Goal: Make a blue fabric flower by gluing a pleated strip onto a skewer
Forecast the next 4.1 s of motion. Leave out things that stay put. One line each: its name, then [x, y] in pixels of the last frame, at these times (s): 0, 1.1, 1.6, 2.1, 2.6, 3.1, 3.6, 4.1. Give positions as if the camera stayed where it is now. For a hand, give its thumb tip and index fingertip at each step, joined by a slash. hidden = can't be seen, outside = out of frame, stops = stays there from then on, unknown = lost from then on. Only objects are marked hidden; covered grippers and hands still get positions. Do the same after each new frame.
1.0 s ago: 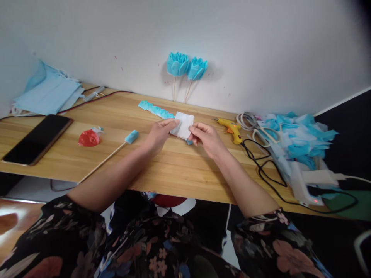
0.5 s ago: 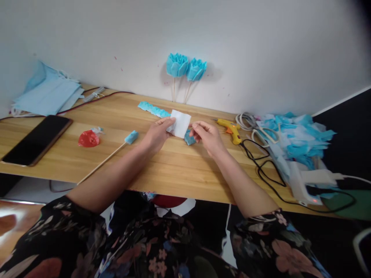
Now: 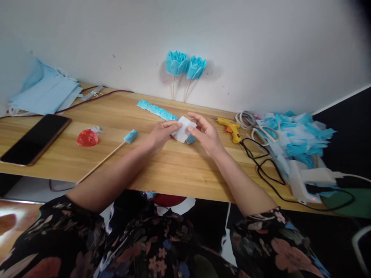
white and blue fabric square: [185, 129] [185, 131] [188, 125] [190, 133] [190, 131] [189, 130] [181, 124] [179, 121]
left hand: [183, 123]/[184, 128] [188, 132]/[187, 126] [186, 128]/[181, 134] [186, 135]/[184, 137] [184, 130]/[181, 137] [183, 121]/[185, 122] [179, 122]/[175, 126] [178, 120]/[173, 123]
right hand: [187, 126]/[187, 115] [192, 122]/[193, 126] [196, 117]/[197, 120] [189, 126]/[187, 123] [192, 123]/[191, 125] [192, 122]/[193, 125] [196, 122]/[192, 115] [188, 128]/[186, 127]

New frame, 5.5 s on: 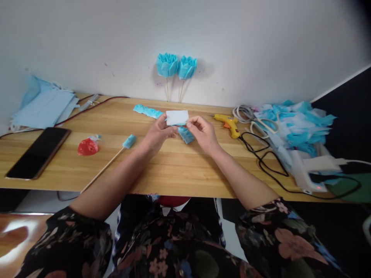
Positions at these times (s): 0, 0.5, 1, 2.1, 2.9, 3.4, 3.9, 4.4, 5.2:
white and blue fabric square: [177, 118] [177, 121] [181, 123] [181, 118] [181, 121] [182, 120] [179, 121] [182, 125] [180, 126]
left hand: [180, 129]/[176, 118] [177, 127]/[174, 122] [178, 128]/[176, 120] [177, 123]/[176, 127] [182, 125]/[174, 130] [174, 115]/[176, 128] [180, 126]/[178, 126] [180, 128]/[176, 130] [175, 126]/[174, 125]
right hand: [186, 124]/[187, 126] [185, 124]/[185, 107] [181, 129]/[182, 113] [188, 120]/[186, 111] [186, 123]/[183, 114] [187, 123]/[185, 114] [185, 126]/[182, 121] [188, 123]/[187, 122] [192, 123]/[189, 124]

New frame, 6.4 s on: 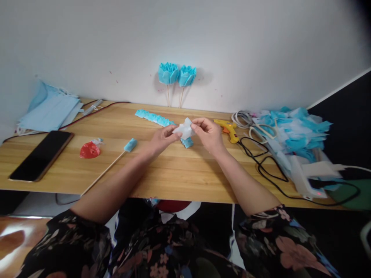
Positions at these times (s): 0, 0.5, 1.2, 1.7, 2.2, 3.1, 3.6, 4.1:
white and blue fabric square: [184, 129] [180, 135] [175, 127] [175, 127] [177, 127] stops
left hand: [182, 134]/[182, 133] [181, 135]/[179, 133] [175, 126]/[175, 125] [177, 128]/[177, 126] [177, 127]/[178, 126] [178, 134]/[175, 128] [172, 127]/[171, 119] [180, 129]/[179, 133]
right hand: [191, 126]/[190, 125] [189, 130]/[184, 126] [183, 134]/[180, 135] [184, 132]/[183, 133] [185, 132]/[185, 122] [185, 130]/[184, 117] [181, 135]/[180, 121] [182, 133]/[181, 121]

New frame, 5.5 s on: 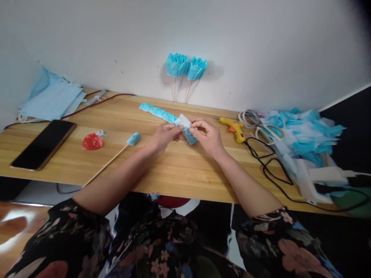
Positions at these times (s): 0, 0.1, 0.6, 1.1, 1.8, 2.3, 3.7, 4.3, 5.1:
white and blue fabric square: [183, 122] [183, 122] [185, 123] [184, 124] [188, 124] [189, 127] [188, 132] stops
right hand: [189, 129]/[189, 131] [188, 129]/[189, 130] [189, 129]/[190, 120] [191, 125]/[190, 117] [191, 127]/[191, 116] [189, 129]/[189, 116] [192, 129]/[189, 129] [191, 130]/[186, 129] [195, 128]/[184, 128]

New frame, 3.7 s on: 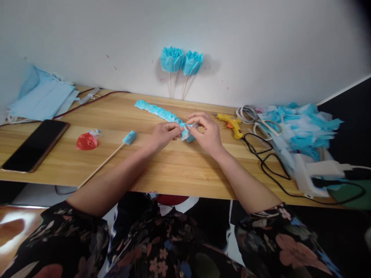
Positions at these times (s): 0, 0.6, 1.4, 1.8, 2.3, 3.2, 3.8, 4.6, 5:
left hand: [185, 127]/[180, 136] [183, 123]/[178, 134] [183, 126]/[180, 130] [183, 126]/[179, 131] [183, 125]/[176, 130] [185, 127]/[179, 133] [186, 125]/[182, 131] [179, 118]/[179, 121] [180, 124]/[179, 127]
right hand: [189, 127]/[186, 126] [188, 127]/[183, 127] [192, 125]/[180, 125] [189, 126]/[179, 126] [191, 120]/[189, 113] [183, 128]/[182, 115] [185, 129]/[183, 114] [184, 130]/[182, 115] [184, 132]/[180, 117]

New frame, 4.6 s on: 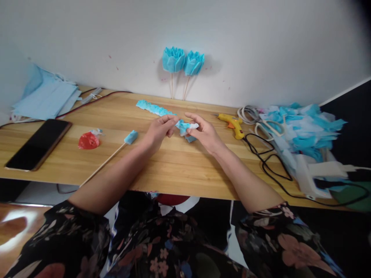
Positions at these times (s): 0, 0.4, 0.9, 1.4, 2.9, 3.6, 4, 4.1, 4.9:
white and blue fabric square: [185, 127] [186, 130] [184, 129] [188, 128] [186, 129] [186, 130] [186, 130] [187, 130] [178, 118]
left hand: [180, 117]/[180, 121] [181, 124]/[180, 127] [176, 119]/[178, 119] [182, 128]/[181, 128] [180, 127]/[177, 133] [186, 129]/[182, 129] [185, 131]/[182, 132] [187, 131]/[182, 132] [177, 120]/[172, 123]
right hand: [185, 130]/[183, 115] [185, 132]/[181, 116] [186, 131]/[183, 117] [188, 129]/[184, 115] [185, 130]/[182, 117] [184, 134]/[180, 117] [184, 133]/[181, 116] [184, 132]/[182, 115] [234, 111]/[231, 105]

